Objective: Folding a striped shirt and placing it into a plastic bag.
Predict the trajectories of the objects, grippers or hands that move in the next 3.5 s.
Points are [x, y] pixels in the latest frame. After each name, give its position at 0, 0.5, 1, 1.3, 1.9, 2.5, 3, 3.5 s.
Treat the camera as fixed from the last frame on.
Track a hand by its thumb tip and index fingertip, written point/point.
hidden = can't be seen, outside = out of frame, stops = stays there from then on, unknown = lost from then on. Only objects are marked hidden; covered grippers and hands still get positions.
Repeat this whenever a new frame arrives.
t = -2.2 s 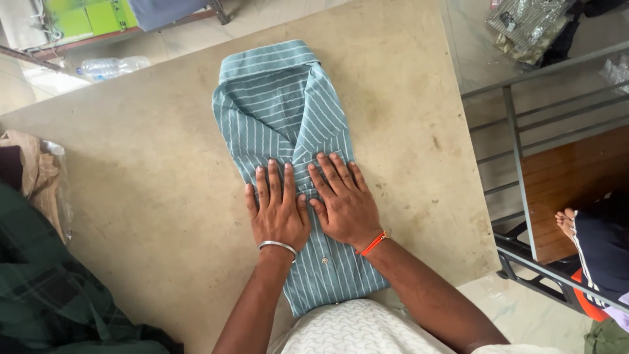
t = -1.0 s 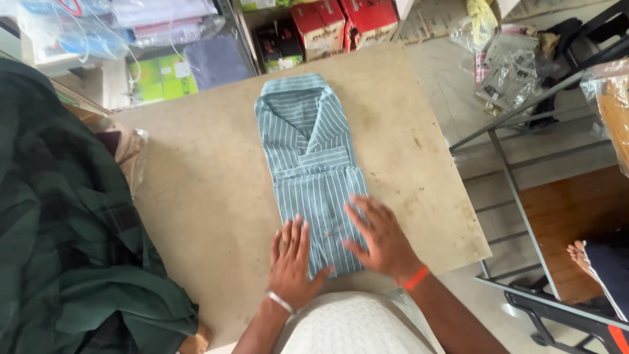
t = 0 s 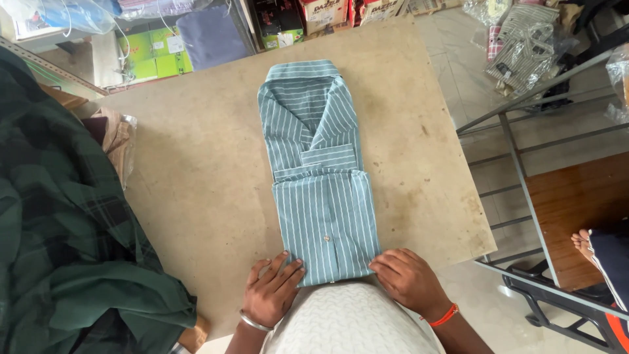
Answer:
teal striped shirt: [317, 174] [328, 213] [327, 200] [331, 197] [323, 195] stops
left hand: [295, 284]/[301, 270] [296, 309]/[298, 293] [285, 174]/[286, 165] [286, 150]/[283, 144] [319, 184]/[307, 159] [307, 188]/[286, 165] [255, 206]/[239, 187] [247, 210]/[236, 193]
right hand: [378, 275]/[373, 265] [403, 302]/[395, 293] [370, 159]/[364, 137] [355, 130]/[353, 110] [325, 191]/[321, 168] [320, 212]/[325, 177] [329, 261]/[315, 219] [328, 241]/[321, 224]

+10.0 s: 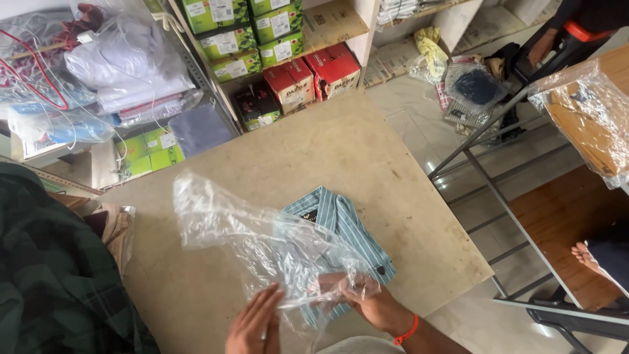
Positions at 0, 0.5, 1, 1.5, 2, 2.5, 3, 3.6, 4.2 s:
teal striped shirt: [332, 253] [332, 253] [326, 257] [371, 269] [374, 274] [377, 277] [374, 276] [370, 284] [340, 283]
clear plastic bag: [270, 251] [180, 249] [194, 263] [214, 253] [221, 250] [218, 237] [218, 237] [218, 237] [226, 230]
left hand: [279, 317]/[280, 289] [173, 336]/[158, 319] [222, 292]/[218, 270] [236, 285]/[230, 268] [269, 305]/[252, 272] [267, 276]/[251, 252] [270, 275]/[254, 252] [270, 273]/[254, 251] [266, 269]/[256, 245]
right hand: [341, 286]/[323, 283] [319, 277]/[317, 243] [308, 290]/[303, 260] [362, 307]/[344, 276] [387, 241]/[404, 209] [382, 246]/[393, 243] [379, 242]/[386, 225] [378, 258]/[375, 254] [339, 252]/[340, 247]

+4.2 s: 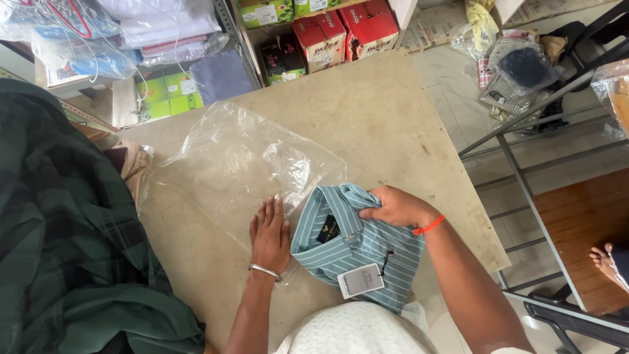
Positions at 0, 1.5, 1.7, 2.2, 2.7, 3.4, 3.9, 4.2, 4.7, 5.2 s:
teal striped shirt: [359, 248] [336, 243] [336, 243] [336, 243] [336, 243] [329, 229] [279, 187] [279, 207] [314, 216] [320, 193]
clear plastic bag: [251, 179] [287, 163] [291, 163] [308, 167] [328, 218] [315, 217] [275, 181] [321, 227] [330, 234] [322, 210]
left hand: [286, 223]/[279, 198] [295, 242]/[311, 222] [298, 245]/[314, 228] [267, 247]/[255, 223] [280, 301]/[264, 273] [220, 265]/[223, 257] [129, 245]/[125, 235] unknown
right hand: [363, 217]/[363, 214] [370, 223]/[378, 198] [377, 214]/[387, 187] [385, 230]/[384, 224] [405, 285]/[405, 274] [422, 221]/[414, 228] [417, 117]/[409, 135] [439, 145]/[433, 149] [373, 181]/[381, 155] [354, 175]/[353, 177]

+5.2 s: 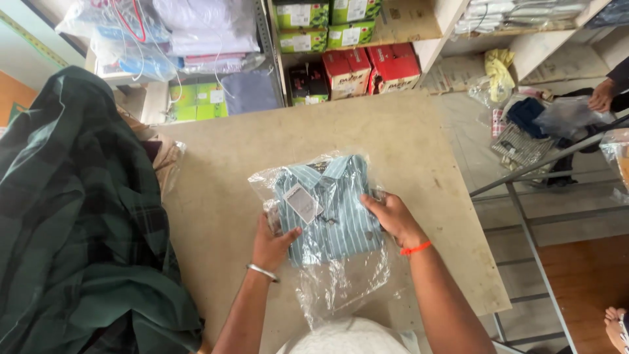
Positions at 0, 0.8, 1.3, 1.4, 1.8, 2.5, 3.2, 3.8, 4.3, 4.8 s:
teal striped shirt: [328, 210] [335, 236] stops
clear plastic bag: [327, 228] [324, 238] [329, 247] stops
left hand: [298, 227]/[280, 212] [291, 259]/[287, 241] [305, 248]/[278, 213] [320, 257]/[307, 222] [330, 265]/[322, 235] [336, 214]/[328, 185] [326, 227]/[317, 200] [329, 221]/[317, 195] stops
right hand: [364, 198]/[361, 200] [369, 250]/[376, 245] [341, 239]/[361, 201] [329, 257]/[339, 217] [329, 272]/[334, 235] [318, 273]/[330, 235] [334, 237]/[349, 207] stops

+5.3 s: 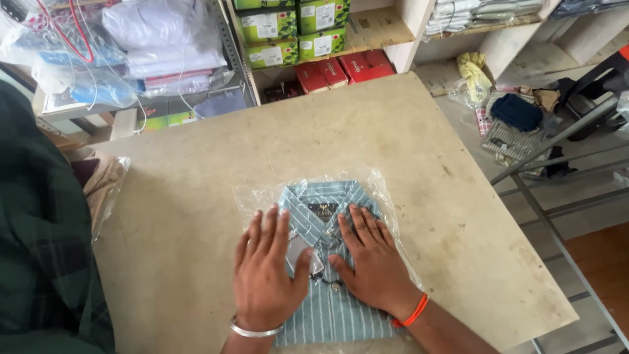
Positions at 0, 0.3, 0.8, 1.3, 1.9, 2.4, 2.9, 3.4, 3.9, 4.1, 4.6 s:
teal striped shirt: [332, 264] [332, 264] [332, 264] [332, 264] [345, 268] [338, 229] [350, 218] [289, 162] [304, 191] [293, 207] [318, 258]
clear plastic bag: [330, 267] [330, 267] [330, 267] [330, 267] [343, 285] [336, 245] [351, 240] [274, 163] [301, 213] [292, 223] [314, 261]
left hand: [308, 246]/[289, 212] [326, 252]/[307, 215] [328, 251]/[308, 214] [317, 250]/[283, 214] [288, 241]/[236, 214] [300, 242]/[297, 223] [274, 263]/[262, 200] [181, 155]/[218, 109] [230, 211]/[229, 178] [246, 221]/[245, 195] [274, 256]/[281, 211]
right hand: [332, 255]/[343, 213] [333, 259]/[340, 215] [335, 258]/[341, 215] [334, 256]/[338, 213] [381, 225]/[403, 200] [392, 214]/[398, 174] [445, 222]/[446, 174] unknown

